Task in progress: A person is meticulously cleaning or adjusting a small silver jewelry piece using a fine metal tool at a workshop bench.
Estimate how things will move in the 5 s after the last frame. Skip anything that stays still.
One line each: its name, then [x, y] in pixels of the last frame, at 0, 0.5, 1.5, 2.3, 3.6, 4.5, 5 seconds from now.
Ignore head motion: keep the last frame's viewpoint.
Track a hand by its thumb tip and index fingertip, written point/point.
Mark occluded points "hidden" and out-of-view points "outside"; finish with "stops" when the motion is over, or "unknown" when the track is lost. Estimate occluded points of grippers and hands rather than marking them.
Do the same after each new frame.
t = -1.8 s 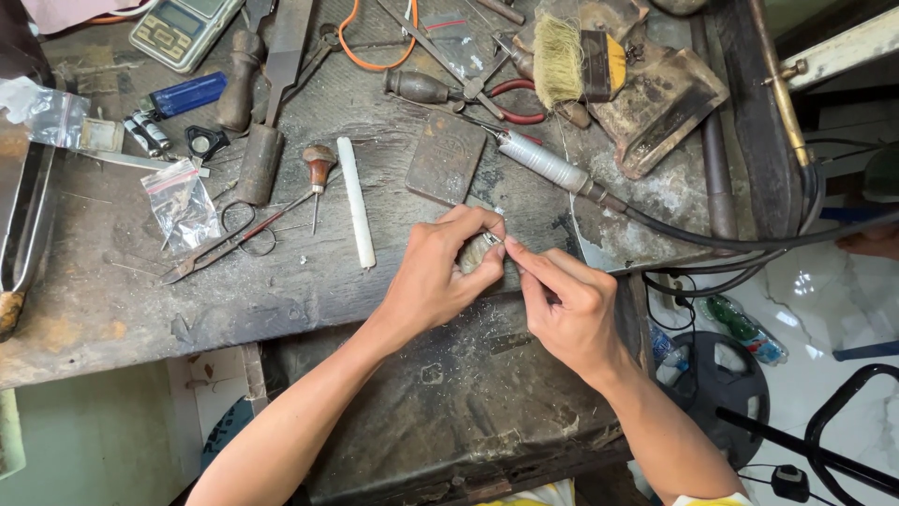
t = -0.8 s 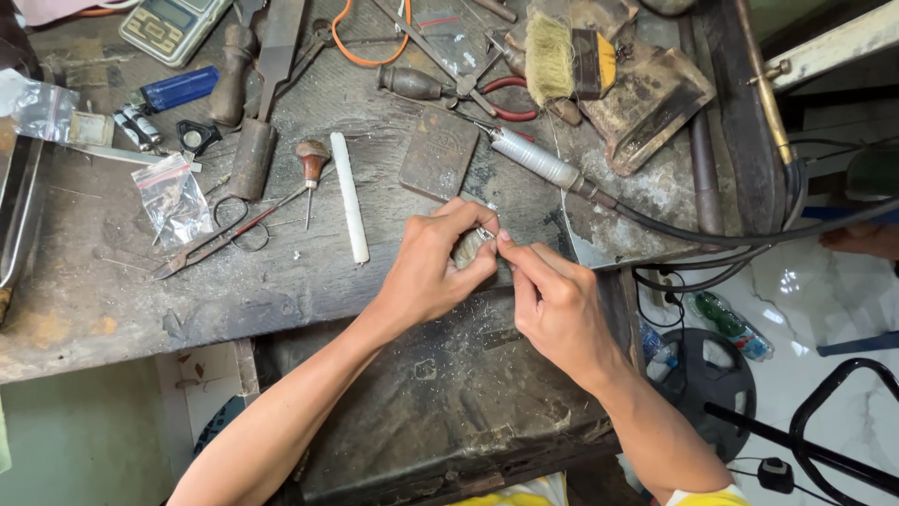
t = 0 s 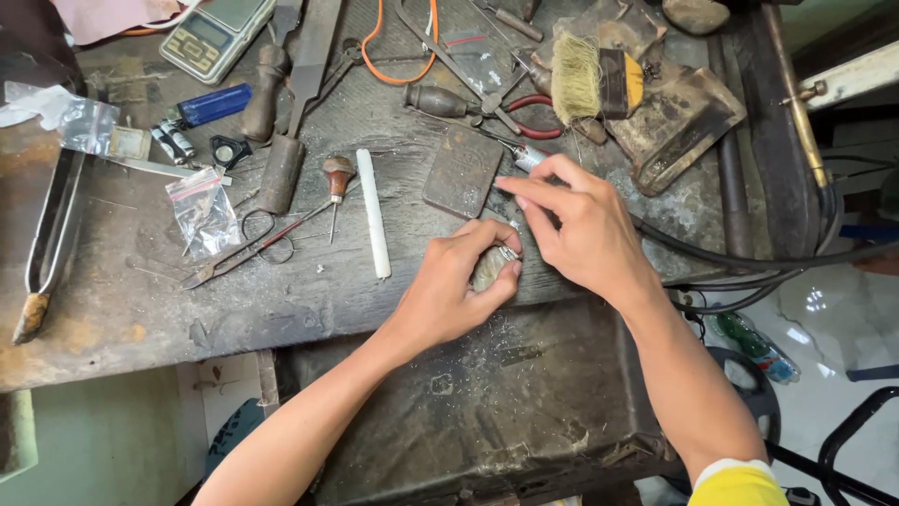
small silver ring: [507, 254] [508, 253] [481, 223] [504, 246] [511, 254] stops
thin needle file with red handle: [548, 214] [523, 217] [565, 253] [576, 269] [559, 291] stops
left hand: [518, 268]/[519, 248] [517, 266]/[519, 245] [483, 231]/[486, 214] [505, 249]/[515, 236] [517, 266]/[528, 246] [520, 266]/[527, 249] [520, 266]/[526, 253]
right hand: [525, 197]/[502, 188] [513, 210]/[485, 198] [547, 243]/[533, 240] [558, 254]/[536, 246] [550, 272]/[526, 260] [548, 273]/[521, 259] [547, 278]/[519, 265]

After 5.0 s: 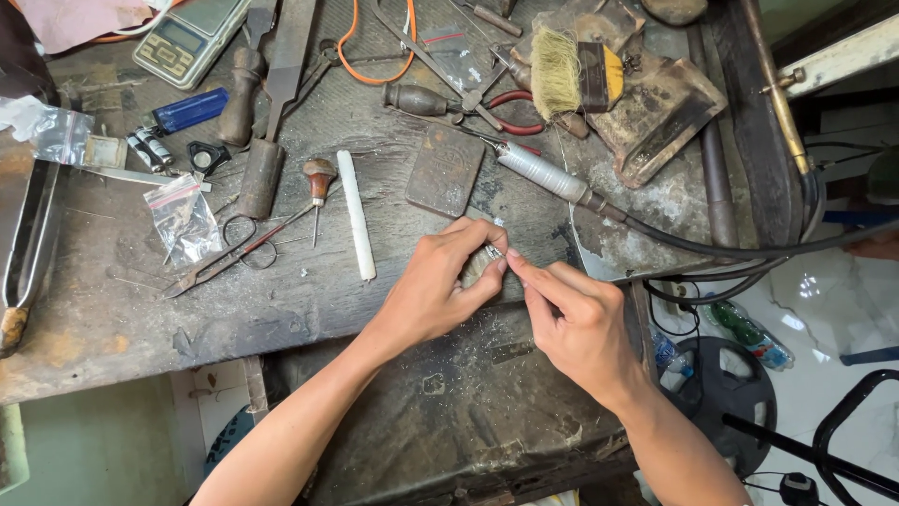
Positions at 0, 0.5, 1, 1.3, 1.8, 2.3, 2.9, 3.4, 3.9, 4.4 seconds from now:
small silver ring: [492, 252] [492, 253] [493, 252] [492, 251] [479, 235] [454, 216] [459, 221] [461, 223] [468, 227] [496, 251]
thin needle file with red handle: [537, 288] [527, 286] [543, 243] [501, 211] [545, 246] [543, 259] [549, 243] [547, 247] [548, 249] [555, 284]
left hand: [502, 264]/[508, 251] [501, 264]/[510, 253] [500, 267]/[505, 250] [502, 267]/[504, 248] [478, 245]/[489, 226] [451, 221]/[457, 207] [461, 227]/[464, 213] [461, 228]/[465, 214] [468, 234]/[476, 216] [498, 258]/[508, 240]
right hand: [530, 275]/[501, 262] [530, 281]/[501, 266] [539, 229]/[510, 217] [494, 197]/[474, 192] [534, 240]/[512, 233] [532, 247]/[514, 244] [539, 244]/[518, 240] [532, 242]/[515, 240] [532, 240]/[516, 237] [540, 265]/[519, 253]

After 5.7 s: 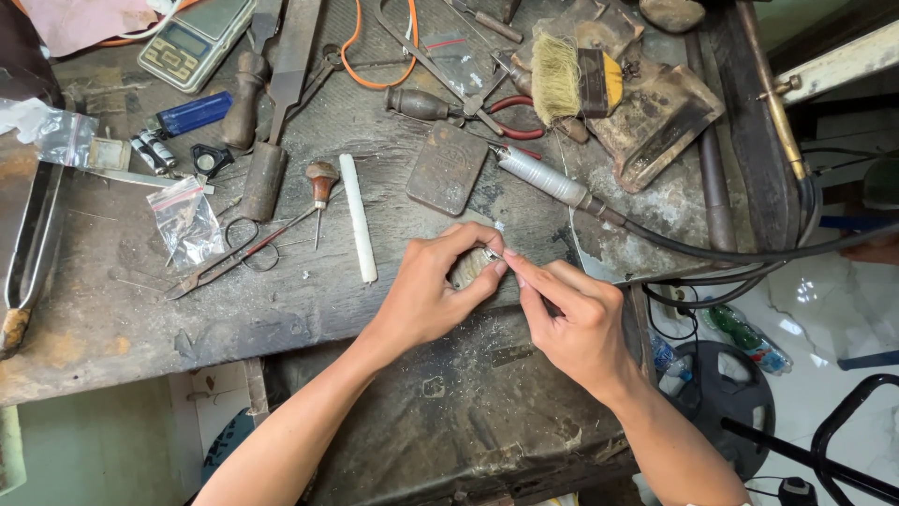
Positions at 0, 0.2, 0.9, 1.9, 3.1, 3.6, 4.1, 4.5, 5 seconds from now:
small silver ring: [490, 254] [490, 254] [491, 254] [490, 257] [489, 254] [489, 255] [492, 255] [486, 248] [457, 229]
thin needle file with red handle: [538, 291] [539, 292] [538, 291] [515, 277] [527, 287] [501, 263] [572, 262] [555, 243] [550, 232]
left hand: [501, 266]/[505, 249] [501, 265]/[506, 250] [502, 263]/[506, 249] [499, 265]/[505, 250] [498, 263]/[505, 248] [500, 265]/[505, 250] [486, 261]/[502, 244] [475, 249]/[490, 235] [463, 246]/[458, 216]
right hand: [527, 272]/[501, 259] [528, 273]/[502, 260] [529, 276]/[499, 262] [530, 285]/[501, 270] [529, 280]/[496, 266] [533, 287]/[501, 260] [563, 264]/[531, 247] [533, 247]/[522, 243] [545, 176]/[535, 178]

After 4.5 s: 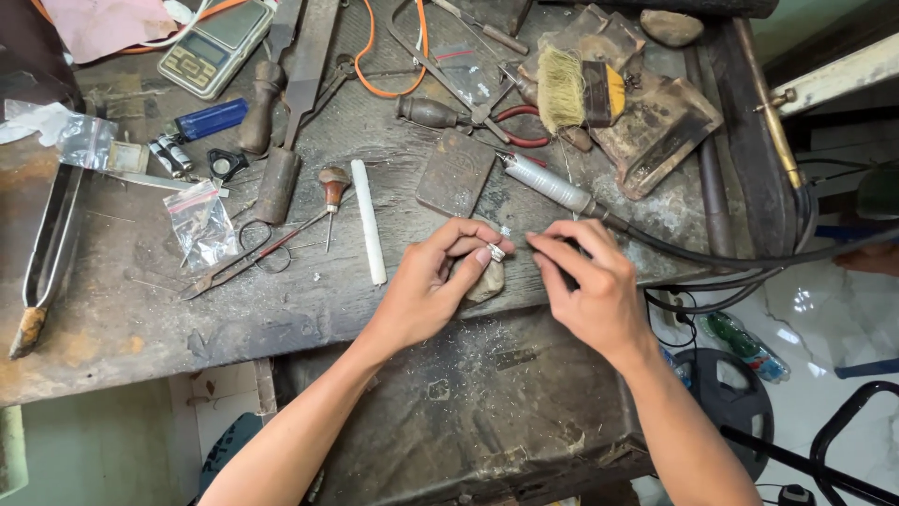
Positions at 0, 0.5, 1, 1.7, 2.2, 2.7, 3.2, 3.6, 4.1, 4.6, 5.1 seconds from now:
small silver ring: [496, 252] [467, 233] [467, 233] [469, 239] [483, 254] stops
graver with round wooden handle: [333, 195] [333, 195] [333, 195] [318, 184] [526, 238] [536, 288] [531, 288] [528, 289] [527, 285] [525, 285] [521, 280]
left hand: [486, 253]/[500, 239] [473, 249]/[468, 220] [471, 248]/[469, 222] [475, 255]/[471, 229] [479, 258]/[486, 250] [473, 258]/[486, 240] [476, 259]/[483, 252] [476, 258]/[485, 248] [477, 258]/[478, 256] [478, 258]/[474, 259] [477, 259]/[473, 262]
right hand: [540, 252]/[529, 248] [553, 182]/[543, 185] [472, 116]/[458, 103] [334, 177]/[329, 173] [520, 239]/[492, 200] [512, 276]/[496, 267] [509, 269]/[484, 269] [508, 269]/[485, 274] [507, 266]/[485, 272] [506, 265]/[487, 273] [501, 265]/[498, 286]

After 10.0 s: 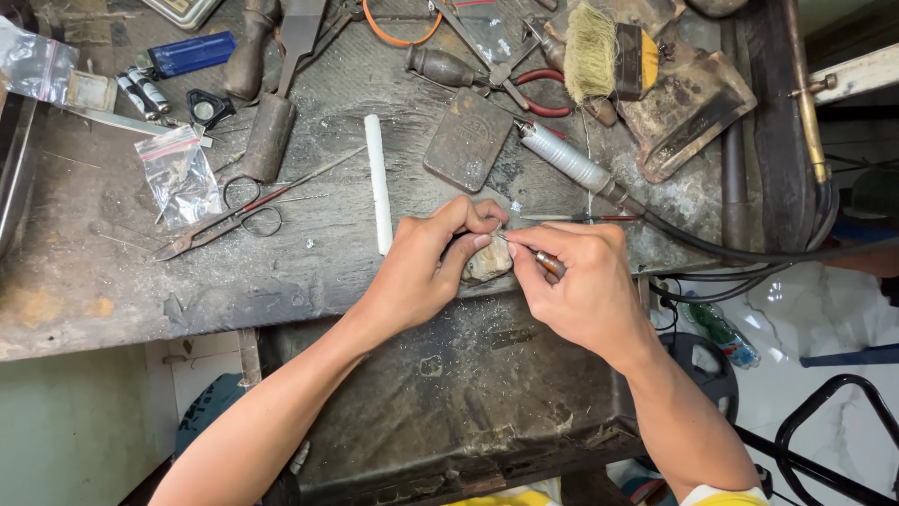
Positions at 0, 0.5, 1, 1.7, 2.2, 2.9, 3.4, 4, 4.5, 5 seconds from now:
graver with round wooden handle: [549, 261] [535, 257] [532, 255] [533, 254] [536, 249] [534, 250] [537, 252] [541, 255] [550, 267] [552, 270]
right hand: [519, 239]/[504, 258] [515, 240]/[521, 268] [510, 248]/[521, 277] [512, 243]/[526, 275] [511, 240]/[531, 265] [508, 246]/[522, 270] [511, 255]/[520, 281] [518, 240]/[521, 264] [521, 242]/[510, 237] [523, 249]/[512, 236]

